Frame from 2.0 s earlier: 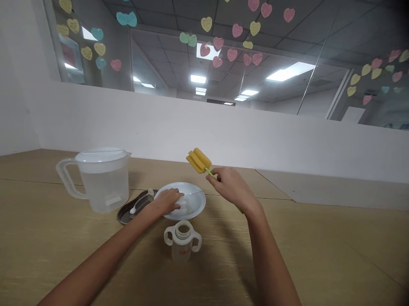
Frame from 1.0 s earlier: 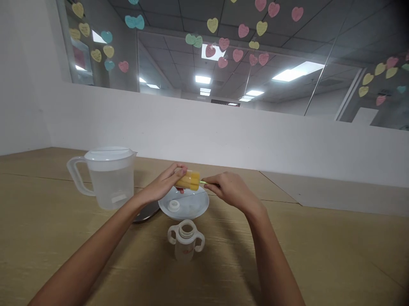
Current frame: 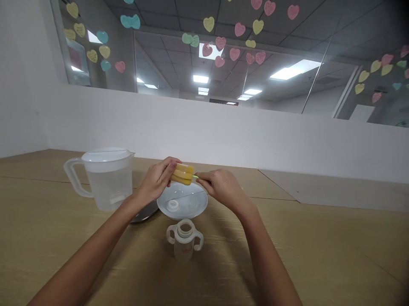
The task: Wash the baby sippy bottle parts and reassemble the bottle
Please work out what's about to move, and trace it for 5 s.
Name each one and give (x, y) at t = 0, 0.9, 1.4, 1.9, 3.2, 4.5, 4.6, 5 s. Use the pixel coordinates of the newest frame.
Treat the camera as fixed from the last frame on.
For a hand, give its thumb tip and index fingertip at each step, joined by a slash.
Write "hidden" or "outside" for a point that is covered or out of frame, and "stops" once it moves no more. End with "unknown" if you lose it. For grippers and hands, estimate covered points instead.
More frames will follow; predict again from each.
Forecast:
yellow sponge brush with green handle: (186, 175) (184, 176) (190, 175) (189, 178) (200, 174) (197, 183) stops
clear dome bottle cap: (180, 173) (176, 171) (147, 188) (152, 197) (153, 203) stops
clear silicone nipple: hidden hidden hidden hidden (181, 172) (186, 179) stops
left hand: (176, 162)/(182, 167) (179, 173)/(178, 156) (150, 186)/(150, 178) (152, 199)/(159, 192) (178, 169)/(180, 169) (182, 181)/(187, 178) stops
right hand: (198, 179)/(198, 187) (198, 182)/(200, 192) (206, 180)/(209, 192) (205, 183)/(211, 195) (213, 180)/(219, 191) (208, 189)/(218, 198) stops

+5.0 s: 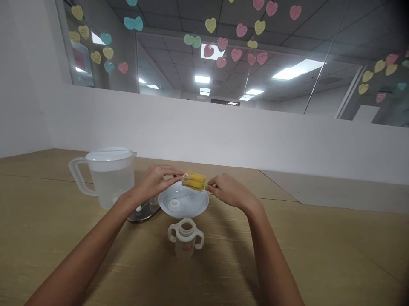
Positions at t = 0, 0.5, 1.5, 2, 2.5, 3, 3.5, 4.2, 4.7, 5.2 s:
yellow sponge brush with green handle: (197, 182) (195, 182) (198, 180) (198, 183) (197, 180) (200, 168) (197, 167) (199, 170) stops
clear silicone nipple: (185, 178) (183, 178) (187, 179) (188, 180) (184, 175) (179, 168) (178, 173) (145, 203) (149, 207) (149, 207)
left hand: (183, 179)/(186, 176) (181, 173)/(177, 179) (184, 180)/(185, 177) (184, 182)/(186, 181) (185, 174)/(183, 176) (179, 172)/(176, 168) (182, 175)/(179, 174) (147, 203)/(142, 201) (155, 196)/(151, 193) (181, 208)/(179, 201)
right hand: (207, 187)/(218, 197) (205, 187)/(215, 197) (209, 185)/(214, 195) (208, 187)/(217, 198) (209, 185)/(215, 196) (211, 177)/(216, 189) stops

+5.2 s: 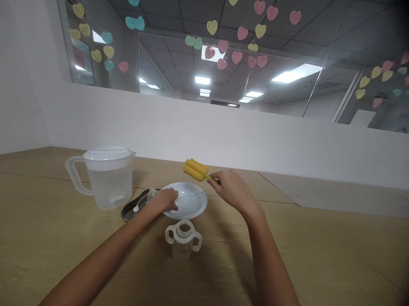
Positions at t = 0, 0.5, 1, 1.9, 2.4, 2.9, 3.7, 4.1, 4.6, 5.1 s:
yellow sponge brush with green handle: (199, 171) (193, 172) (192, 177) (188, 180) (187, 181) (184, 175) (181, 172) (183, 170) (196, 168) (200, 166)
white screw collar ring: (174, 203) (178, 167) (179, 174) (181, 178) (179, 181) (172, 174) (160, 176) (167, 178) (165, 173) (144, 197)
left hand: (179, 209)/(177, 202) (177, 174)/(180, 157) (182, 177)/(186, 166) (182, 188)/(184, 171) (182, 191)/(184, 172) (179, 169)/(180, 167) (169, 180)/(174, 155) (176, 183)/(171, 144) (173, 178)/(168, 145) (146, 201)/(150, 194)
right hand: (210, 179)/(213, 191) (207, 181)/(211, 194) (205, 182)/(207, 191) (196, 186)/(204, 199) (196, 183)/(198, 189) (194, 180)/(192, 177) (195, 179)/(197, 185) (197, 178)/(200, 186) (205, 176)/(208, 184) (210, 175)/(209, 180)

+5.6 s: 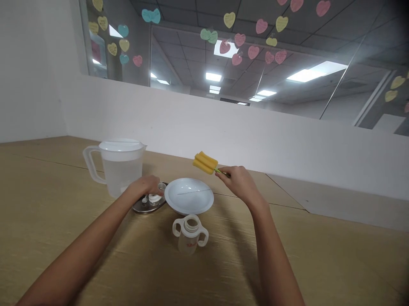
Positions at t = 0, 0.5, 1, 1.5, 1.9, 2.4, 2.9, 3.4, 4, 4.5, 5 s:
yellow sponge brush with green handle: (208, 164) (208, 165) (208, 165) (207, 181) (203, 190) (203, 189) (215, 173) (193, 166) (193, 178) (193, 178) (192, 170)
sippy bottle with two white handles: (190, 235) (190, 235) (190, 235) (190, 235) (190, 235) (191, 234) (181, 192) (170, 166) (179, 167) (181, 170) (171, 165)
left hand: (163, 196)/(155, 194) (164, 197)/(159, 192) (163, 200)/(160, 194) (166, 193)/(160, 190) (194, 213)/(198, 204) (182, 244)/(205, 228) (177, 203)/(192, 178) (183, 172)/(181, 156) (185, 171)/(194, 169) (184, 173)/(193, 168) (171, 170)/(183, 160)
right hand: (218, 173)/(219, 181) (218, 173)/(220, 183) (218, 174)/(220, 183) (216, 186)/(219, 192) (215, 196)/(214, 197) (213, 200)/(213, 200) (224, 183)/(228, 190) (203, 175)/(206, 187) (197, 182)/(200, 194) (197, 182)/(194, 187) (207, 175)/(208, 187)

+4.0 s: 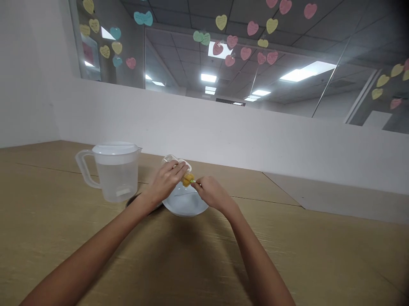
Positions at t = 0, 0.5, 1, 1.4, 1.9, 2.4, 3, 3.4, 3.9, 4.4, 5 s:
yellow sponge brush with green handle: (189, 179) (188, 179) (187, 171) (191, 170) (196, 169) (196, 170) (199, 177) (200, 185) (192, 173) (198, 168) (202, 167)
sippy bottle with two white handles: (174, 169) (177, 172) (166, 167) (170, 170) (176, 173) (177, 177) (179, 180) (181, 184) (173, 175) (172, 172) (169, 172)
left hand: (181, 173)/(189, 170) (180, 175)/(188, 170) (167, 172)/(178, 162) (177, 175)/(179, 163) (185, 182)/(185, 163) (187, 186)/(188, 167) (187, 191)/(189, 173) (188, 196)/(193, 183) (180, 182)/(182, 170) (178, 179)/(183, 164) (178, 179)/(181, 162)
right hand: (193, 183)/(196, 195) (193, 183)/(190, 188) (203, 176)/(204, 188) (206, 163)/(206, 178) (208, 162)/(207, 165) (210, 166)/(202, 160) (206, 172)/(205, 172) (208, 162)/(211, 179) (204, 169)/(202, 175) (222, 159)/(225, 166) (232, 158)/(235, 164)

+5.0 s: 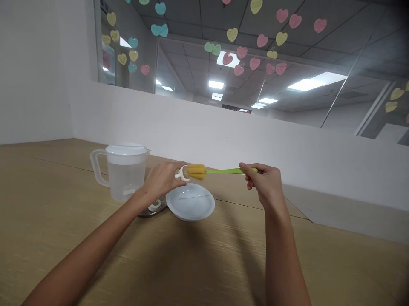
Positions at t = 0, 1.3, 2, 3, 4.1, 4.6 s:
yellow sponge brush with green handle: (210, 172) (227, 168) (228, 169) (223, 172) (227, 179) (224, 197)
sippy bottle with two white handles: (177, 174) (184, 177) (193, 189) (207, 234) (206, 238) (206, 238)
left hand: (186, 181)/(189, 165) (187, 184)/(190, 169) (195, 188)/(201, 172) (210, 254)/(218, 227) (164, 163)/(166, 145) (161, 184)/(160, 171)
right hand: (240, 164)/(243, 170) (257, 162)/(259, 167) (258, 162)/(259, 167) (250, 163)/(251, 168) (245, 170)/(246, 177) (233, 195)/(233, 197)

